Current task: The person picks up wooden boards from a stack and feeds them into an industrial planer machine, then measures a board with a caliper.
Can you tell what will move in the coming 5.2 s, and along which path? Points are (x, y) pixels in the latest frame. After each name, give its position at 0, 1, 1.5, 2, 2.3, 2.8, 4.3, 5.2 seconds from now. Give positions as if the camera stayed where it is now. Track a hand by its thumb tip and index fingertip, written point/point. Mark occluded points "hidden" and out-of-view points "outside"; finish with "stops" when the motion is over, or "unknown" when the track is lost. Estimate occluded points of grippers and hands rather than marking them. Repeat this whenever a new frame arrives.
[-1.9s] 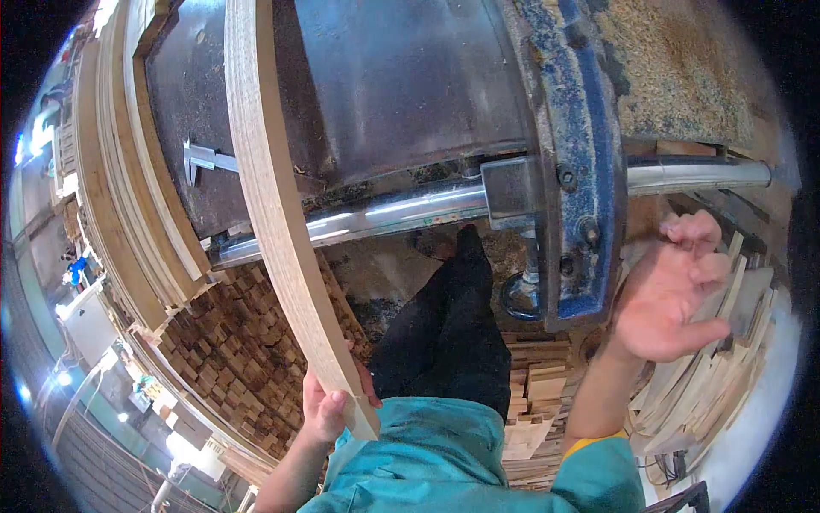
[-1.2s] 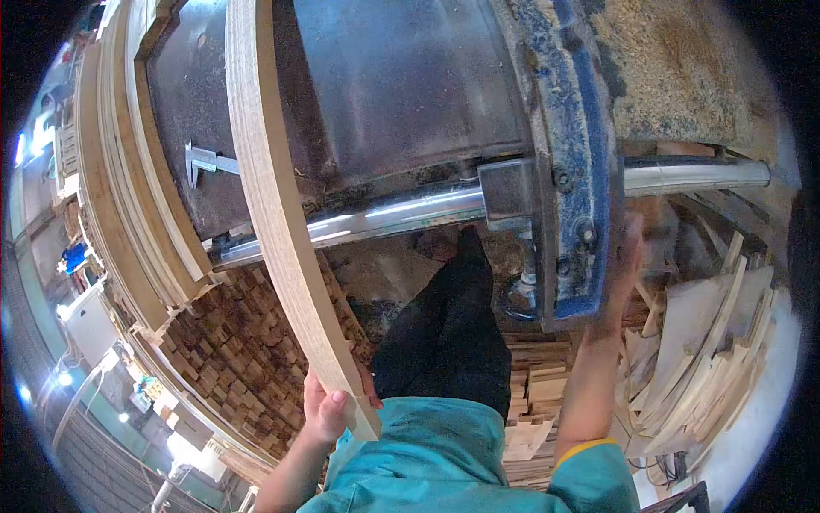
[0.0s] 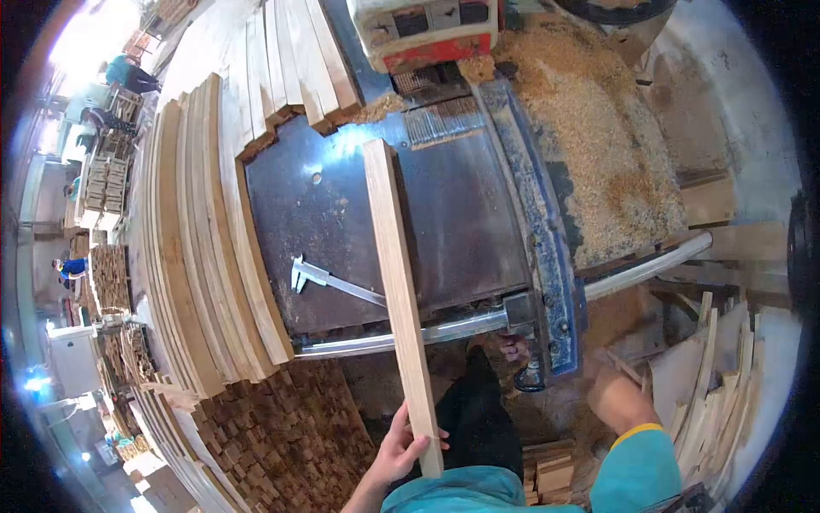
light wooden board: (402, 301) (482, 284) (515, 260) (521, 248) (510, 223) (497, 178) (459, 90) hidden
left hand: (427, 436)/(413, 398) (489, 402)/(465, 355) (530, 367)/(504, 319) (542, 420)/(522, 349) (538, 404)/(516, 329) (534, 376)/(509, 292) (487, 152)/(441, 80) (330, 313)/(330, 290)
right hand: (564, 281)/(548, 282) (613, 346)/(600, 355) (583, 359)/(591, 340) (573, 357)/(583, 334) (577, 360)/(582, 332) (578, 361)/(582, 328) (575, 358)/(577, 334) (564, 357)/(571, 338)

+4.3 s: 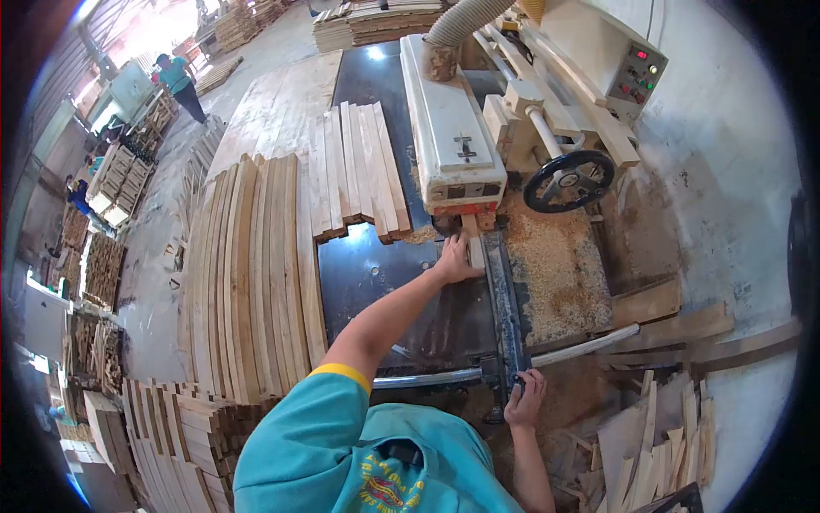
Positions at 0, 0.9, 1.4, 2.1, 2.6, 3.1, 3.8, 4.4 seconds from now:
light wooden board: (473, 237) hidden hidden hidden hidden hidden (315, 43) (315, 43)
metal vernier caliper: hidden (372, 341) (406, 353) (444, 323) (483, 316) stops
left hand: (482, 275)/(464, 228) (379, 353)/(382, 340) (397, 359)/(404, 350) (395, 339)/(394, 320) (377, 353)/(377, 326) (376, 353)/(378, 326) (374, 356)/(378, 330) (371, 312)/(374, 295)
right hand: (519, 382)/(521, 373) (513, 383)/(518, 375) (480, 367)/(485, 359) (459, 346)/(465, 341) (484, 330)/(499, 339) stops

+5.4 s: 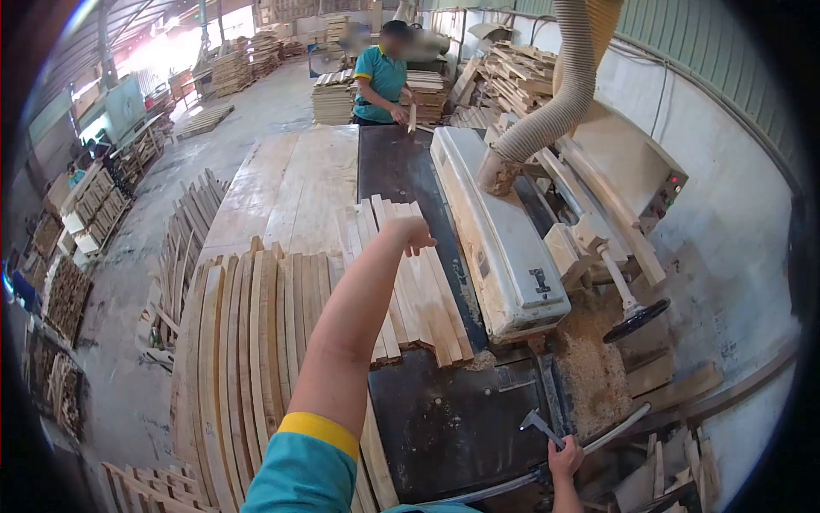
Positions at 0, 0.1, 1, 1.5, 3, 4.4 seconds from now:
light wooden board: (413, 118) (413, 118) (413, 118) (413, 118) (518, 471) (527, 469)
metal vernier caliper: (547, 431) (548, 431) (546, 430) (546, 430) (551, 434) (550, 456)
left hand: (435, 246)/(420, 249) (433, 251)/(419, 254) (392, 212)/(381, 217) (356, 220)/(343, 225) (414, 429)/(431, 420) (439, 428)/(446, 427)
right hand: (551, 442)/(563, 444) (552, 442)/(563, 444) (552, 442)/(564, 443) (553, 442)/(564, 441) (556, 442)/(567, 443) (559, 465)/(559, 464)

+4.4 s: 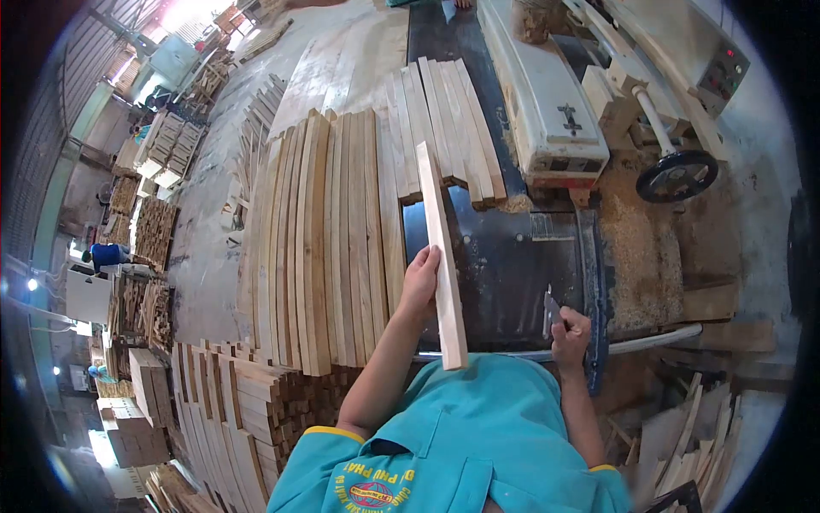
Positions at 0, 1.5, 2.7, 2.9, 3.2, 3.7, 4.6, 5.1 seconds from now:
light wooden board: (439, 250) (478, 290) (502, 280) (505, 283) (504, 285) (504, 286) (545, 277) (540, 300)
metal vernier caliper: (552, 312) (504, 325) (515, 320) (516, 326) (519, 327) (520, 323) (588, 247) (606, 247)
left hand: (436, 246)/(448, 250) (458, 257)/(472, 273) (464, 258)/(494, 252) (465, 261)/(494, 255) (461, 262)/(489, 254) (459, 260)/(487, 253) (439, 354)/(455, 335) (426, 379)/(444, 358)
right hand: (555, 324)/(566, 332) (516, 342)/(541, 324) (530, 335)/(547, 312) (529, 341)/(552, 322) (527, 346)/(560, 327) (527, 342)/(561, 324) (596, 278)/(609, 260) (611, 270)/(627, 254)

